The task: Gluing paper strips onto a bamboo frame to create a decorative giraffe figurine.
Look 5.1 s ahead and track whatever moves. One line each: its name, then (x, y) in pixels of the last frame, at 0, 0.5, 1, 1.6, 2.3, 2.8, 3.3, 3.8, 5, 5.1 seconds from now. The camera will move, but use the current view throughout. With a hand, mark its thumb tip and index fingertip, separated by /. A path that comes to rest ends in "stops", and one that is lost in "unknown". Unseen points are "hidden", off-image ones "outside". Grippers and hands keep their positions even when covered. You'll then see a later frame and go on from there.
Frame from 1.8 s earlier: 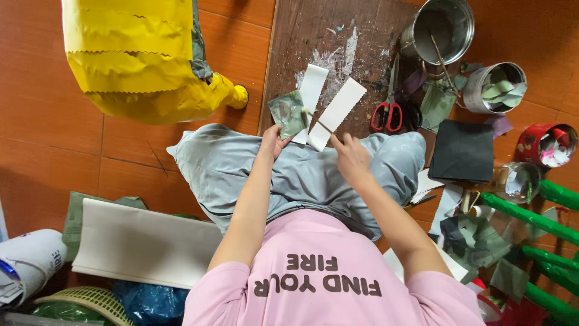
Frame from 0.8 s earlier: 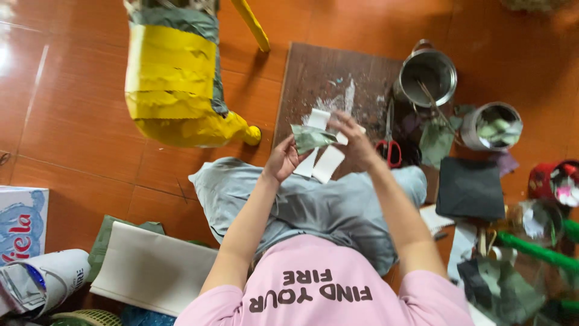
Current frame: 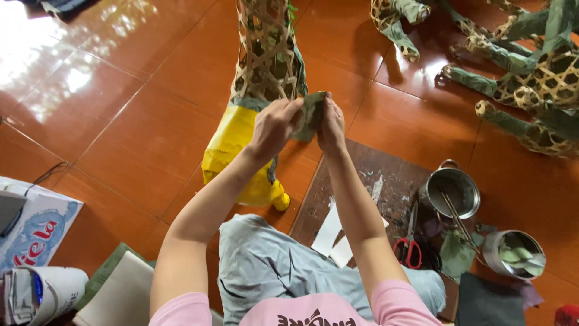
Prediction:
bamboo giraffe figurine with yellow paper: (253, 113) (262, 113) (262, 118) (260, 123) (261, 128) (232, 140) stops
green paper piece: (312, 113) (300, 96) (300, 92) (298, 103) (293, 104) hidden hidden hidden hidden hidden
green paper piece: (457, 254) (457, 254) (457, 254) (457, 254) (457, 254) (457, 254) (457, 254) (524, 244) (339, 212) (338, 206)
wooden glue brush: (457, 217) (457, 217) (457, 217) (457, 217) (457, 217) (457, 217) (457, 217) (457, 217) (448, 174) (448, 171)
left hand: (299, 117)/(301, 103) (291, 88)/(299, 78) (293, 92)/(299, 74) (294, 99)/(299, 71) (274, 101)/(303, 77) (315, 223)/(326, 208) (316, 242)/(318, 227) (332, 247)/(337, 233) (317, 214)/(320, 209) (316, 213)/(317, 210)
right hand: (327, 95)/(316, 99) (310, 89)/(299, 95) (306, 92)/(294, 95) (300, 110)/(294, 99) (325, 107)/(321, 97) (428, 240)/(428, 236) (431, 238)/(435, 236) (463, 251)/(464, 249) (443, 187)/(442, 186) (451, 185)/(451, 186)

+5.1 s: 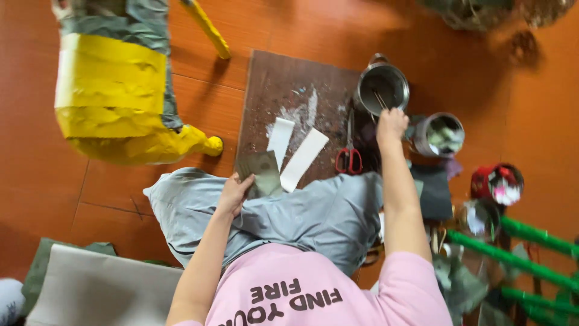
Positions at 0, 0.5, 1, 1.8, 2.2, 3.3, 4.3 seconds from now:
green paper piece: (260, 172) (245, 181) (240, 168) (242, 154) (244, 150) (249, 153) (145, 207)
wooden glue brush: (381, 101) (357, 124) (291, 162) (243, 177) (263, 155) (266, 166) (355, 134)
left hand: (254, 177)/(255, 174) (254, 173)/(255, 169) (260, 168)/(257, 174) (248, 159)/(258, 159) (251, 161)/(257, 160) (251, 160)/(257, 159) (171, 204)/(180, 193)
right hand: (387, 115)/(387, 115) (365, 145)/(363, 144) (323, 181)/(317, 178) (286, 202)/(281, 195) (297, 186)/(292, 177) (302, 193)/(295, 183) (229, 160)/(221, 145)

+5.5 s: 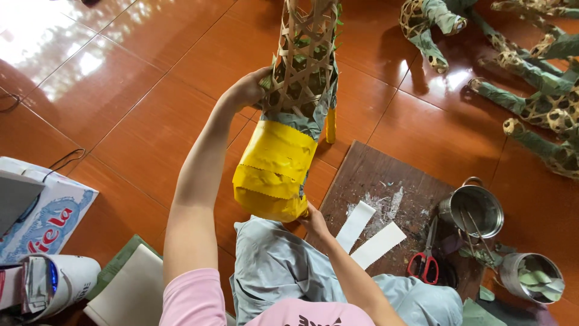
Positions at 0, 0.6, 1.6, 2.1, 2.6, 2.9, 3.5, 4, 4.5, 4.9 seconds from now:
bamboo giraffe figurine with yellow paper: (288, 127) (293, 126) (289, 127) (291, 126) (293, 126) (292, 127) (294, 127) (281, 148) stops
green paper piece: (265, 91) (262, 89) (261, 84) (265, 77) (264, 86) hidden hidden hidden hidden hidden
wooden glue brush: (478, 233) (478, 233) (478, 233) (478, 233) (478, 233) (478, 233) (478, 233) (478, 233) (478, 233) (497, 223)
left hand: (274, 90)/(281, 70) (268, 61)/(274, 64) (256, 74)/(265, 74) (258, 67)/(266, 61) (255, 60)/(272, 57) (269, 59)/(271, 45) (290, 76)/(259, 51) (332, 163)/(330, 143) (338, 243)/(327, 229) (332, 240)/(327, 227)
right hand: (295, 217)/(296, 200) (295, 217)/(296, 200) (293, 218)/(294, 201) (293, 217)/(294, 199) (292, 215)/(291, 198) (292, 215)/(292, 198) (292, 212)/(291, 196) (313, 227)/(317, 211) (390, 260)/(392, 248) (461, 229)/(463, 223)

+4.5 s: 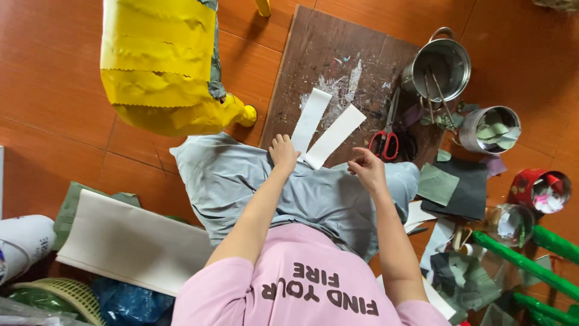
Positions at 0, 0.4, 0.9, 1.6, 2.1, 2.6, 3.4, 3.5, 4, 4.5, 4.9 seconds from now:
wooden glue brush: (441, 98) (453, 97) (438, 103) (320, 137) (301, 158) (310, 184) (388, 98) (423, 93) (427, 114) stops
white-backed yellow paper strip: (309, 122) (309, 122) (320, 132) (301, 136) (294, 135) (296, 129) (293, 137) (291, 144) (284, 150) (275, 158) (281, 168)
left hand: (301, 152)/(287, 140) (295, 150)/(288, 138) (301, 149)/(296, 150) (297, 154)/(300, 149) (293, 157)/(300, 156) (291, 150)/(299, 149) (288, 156)/(296, 155) (287, 159)/(297, 159) (293, 158)/(302, 155) (289, 166)/(283, 154) (266, 171)/(266, 163)
right hand: (351, 159)/(353, 147) (426, 112)/(428, 106) (412, 127)/(415, 127) (339, 153)/(336, 143) (324, 180)/(319, 169) (333, 206)/(329, 199) (380, 130)/(378, 121) (412, 126)/(414, 114) (298, 182)/(293, 175) (298, 171)/(297, 168) (298, 160)/(296, 141)

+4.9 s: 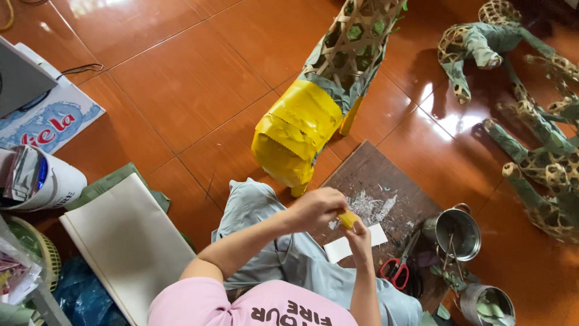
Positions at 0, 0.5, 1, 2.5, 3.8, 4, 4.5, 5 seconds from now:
white-backed yellow paper strip: (347, 218) (315, 144) (328, 80) (337, 64) stops
white paper strip with serrated edge: (348, 245) (348, 245) (348, 245) (348, 245) (348, 245) (348, 245) (355, 221) (353, 218)
red-handled scissors: (402, 262) (402, 262) (402, 262) (402, 262) (402, 262) (402, 262) (394, 245) (399, 242)
left hand: (338, 214)/(342, 207) (286, 111)/(287, 109) (300, 49)/(297, 66) (249, 48)/(255, 49) (337, 212)/(334, 204) (335, 222)/(333, 209) (334, 221)/(330, 209) (328, 219)/(328, 218)
right hand: (341, 225)/(346, 209) (359, 142)/(351, 140) (354, 104)/(348, 108) (341, 157)/(347, 150) (403, 319)/(409, 321) (417, 321)/(419, 321) (397, 244)/(406, 242) (389, 249)/(410, 236)

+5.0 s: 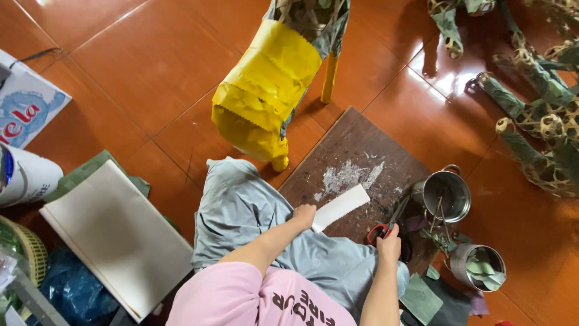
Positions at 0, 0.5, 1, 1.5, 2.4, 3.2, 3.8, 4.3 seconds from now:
white paper strip with serrated edge: (340, 207) (338, 204) (331, 197) (330, 196) (325, 193) stops
left hand: (313, 210)/(313, 210) (310, 206)/(312, 205) (307, 204)/(309, 201) stops

